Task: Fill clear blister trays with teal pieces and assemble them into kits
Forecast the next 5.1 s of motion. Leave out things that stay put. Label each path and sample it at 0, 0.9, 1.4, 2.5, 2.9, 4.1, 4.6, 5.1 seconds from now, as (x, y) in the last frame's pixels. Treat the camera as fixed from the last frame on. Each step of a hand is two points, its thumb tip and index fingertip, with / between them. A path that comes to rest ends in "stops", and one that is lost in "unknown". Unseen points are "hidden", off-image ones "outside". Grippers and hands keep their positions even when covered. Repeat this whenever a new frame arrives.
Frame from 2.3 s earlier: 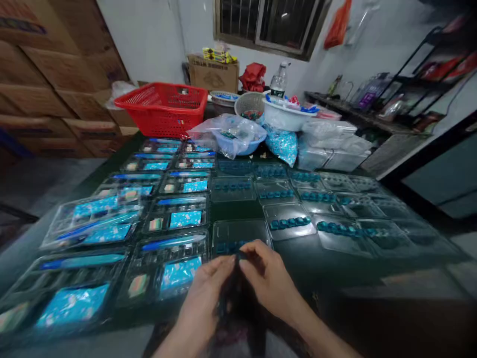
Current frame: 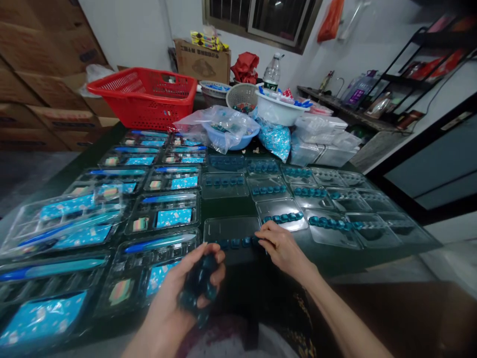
bunch of teal pieces: (199, 286) (145, 295) (156, 298) (169, 304) (173, 304) (177, 273) (167, 261) (157, 249)
left hand: (207, 247)/(217, 250) (156, 256)/(167, 254) (164, 258)/(175, 255) (177, 259)/(189, 259) (181, 262)/(193, 260) (182, 254)/(190, 255) unknown
right hand: (263, 239)/(253, 238) (249, 242)/(240, 237) (224, 247)/(225, 250) (224, 257)/(221, 256) (224, 258)/(224, 260) (246, 238)/(241, 250) (261, 107)/(256, 105) (212, 130)/(204, 127)

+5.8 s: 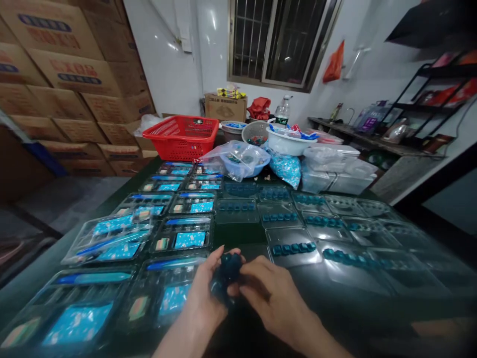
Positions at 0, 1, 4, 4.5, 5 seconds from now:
bunch of teal pieces: (226, 277) (238, 304) hidden (341, 245) hidden
small teal piece: hidden (251, 267) (370, 289) hidden hidden
left hand: (228, 247)/(237, 250) (249, 269)/(248, 271) unknown
right hand: (249, 286)/(237, 279) (255, 271)/(253, 262) (376, 304)/(373, 291) (363, 216)/(361, 214) (329, 191)/(329, 190)

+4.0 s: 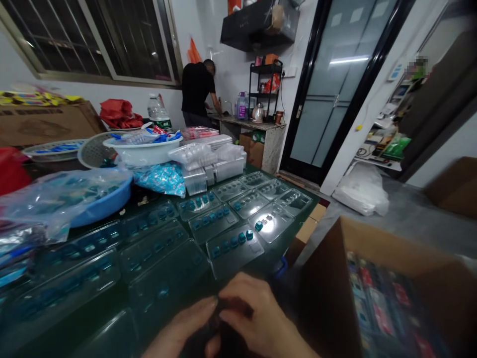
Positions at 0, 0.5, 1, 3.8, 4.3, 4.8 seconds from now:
clear blister tray: (230, 189) (230, 189) hidden (230, 192) (232, 193) (196, 207)
right hand: (227, 314)/(219, 304) (228, 208)/(228, 205) (216, 190)/(217, 188) (240, 197)/(239, 193) (245, 186)/(245, 188) (221, 193)/(224, 197)

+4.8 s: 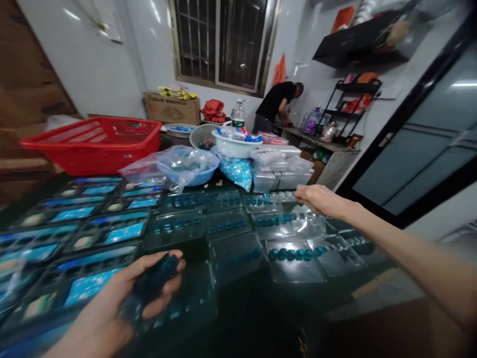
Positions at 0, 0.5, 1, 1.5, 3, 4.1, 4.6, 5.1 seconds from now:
clear blister tray: (271, 203) (189, 240) (174, 255) (167, 259) stops
small teal piece: hidden hidden hidden (92, 328) (119, 322) (173, 244) (163, 250) (162, 255)
right hand: (299, 199)/(300, 204) (217, 248)/(211, 251) (192, 270)/(183, 274) (94, 348)/(81, 328) (124, 320)/(124, 315) (175, 245)/(175, 238) (164, 248)/(164, 247) (166, 253)/(162, 252)

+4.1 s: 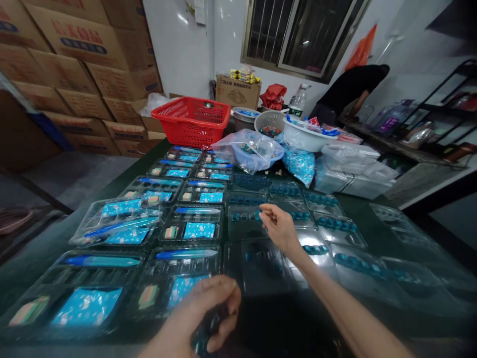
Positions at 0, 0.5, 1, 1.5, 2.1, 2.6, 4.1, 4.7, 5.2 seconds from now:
bunch of teal pieces: (209, 328) (192, 307) (196, 294) (206, 286) (215, 289) (215, 296) hidden (215, 291) (203, 286)
small teal piece: (259, 214) (243, 215) (242, 219) hidden hidden hidden hidden hidden hidden
small teal piece: hidden hidden hidden hidden (223, 263) (227, 260) (230, 268) (236, 256) (247, 218)
left hand: (236, 282)/(230, 306) (213, 263)/(217, 283) (207, 257)/(220, 259) (211, 255)/(223, 244) (222, 251)/(224, 254) (224, 258)/(226, 258) (229, 276)/(223, 284) (232, 253)/(232, 266) (217, 248)/(225, 251)
right hand: (262, 214)/(259, 209) (244, 214)/(243, 213) (246, 219)/(242, 217) (245, 223)/(238, 214) (229, 264)/(228, 269) (233, 256)/(230, 262) (236, 260)/(237, 264) (245, 262)/(235, 257) (251, 217)/(247, 215)

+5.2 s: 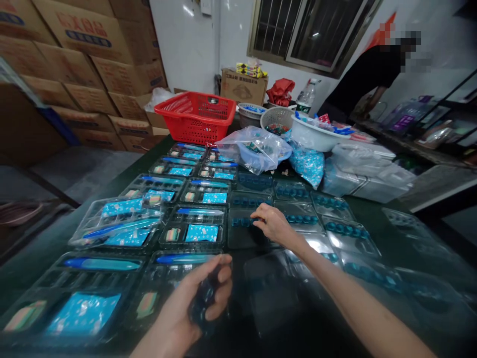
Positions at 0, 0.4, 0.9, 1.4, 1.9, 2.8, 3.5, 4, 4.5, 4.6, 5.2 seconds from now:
bunch of teal pieces: (204, 298) (205, 293) (215, 290) (224, 292) (227, 300) (214, 301) (220, 292) (226, 291) (224, 297) (225, 297) (234, 307)
small teal piece: hidden hidden hidden (238, 261) (242, 263) (266, 220) (262, 224) hidden hidden hidden hidden
small teal piece: hidden hidden hidden hidden hidden hidden hidden hidden (239, 253) (240, 255) (248, 258)
left hand: (220, 256)/(229, 259) (217, 254)/(228, 256) (216, 246)/(233, 249) (230, 254)/(238, 260) (237, 260)/(238, 273) (228, 257)/(238, 258) (229, 252)/(241, 254) (229, 248)/(245, 249) (237, 258)/(241, 263) (236, 259)/(239, 263) (248, 264)/(251, 266)
right hand: (256, 221)/(252, 218) (255, 222)/(253, 223) (237, 272)/(230, 261) (242, 268)/(236, 259) (249, 272)/(243, 264) (269, 220)/(265, 218) (265, 224)/(262, 225) (237, 273)/(244, 275) (248, 256)/(245, 258) (248, 257)/(245, 258) (257, 262)/(248, 258)

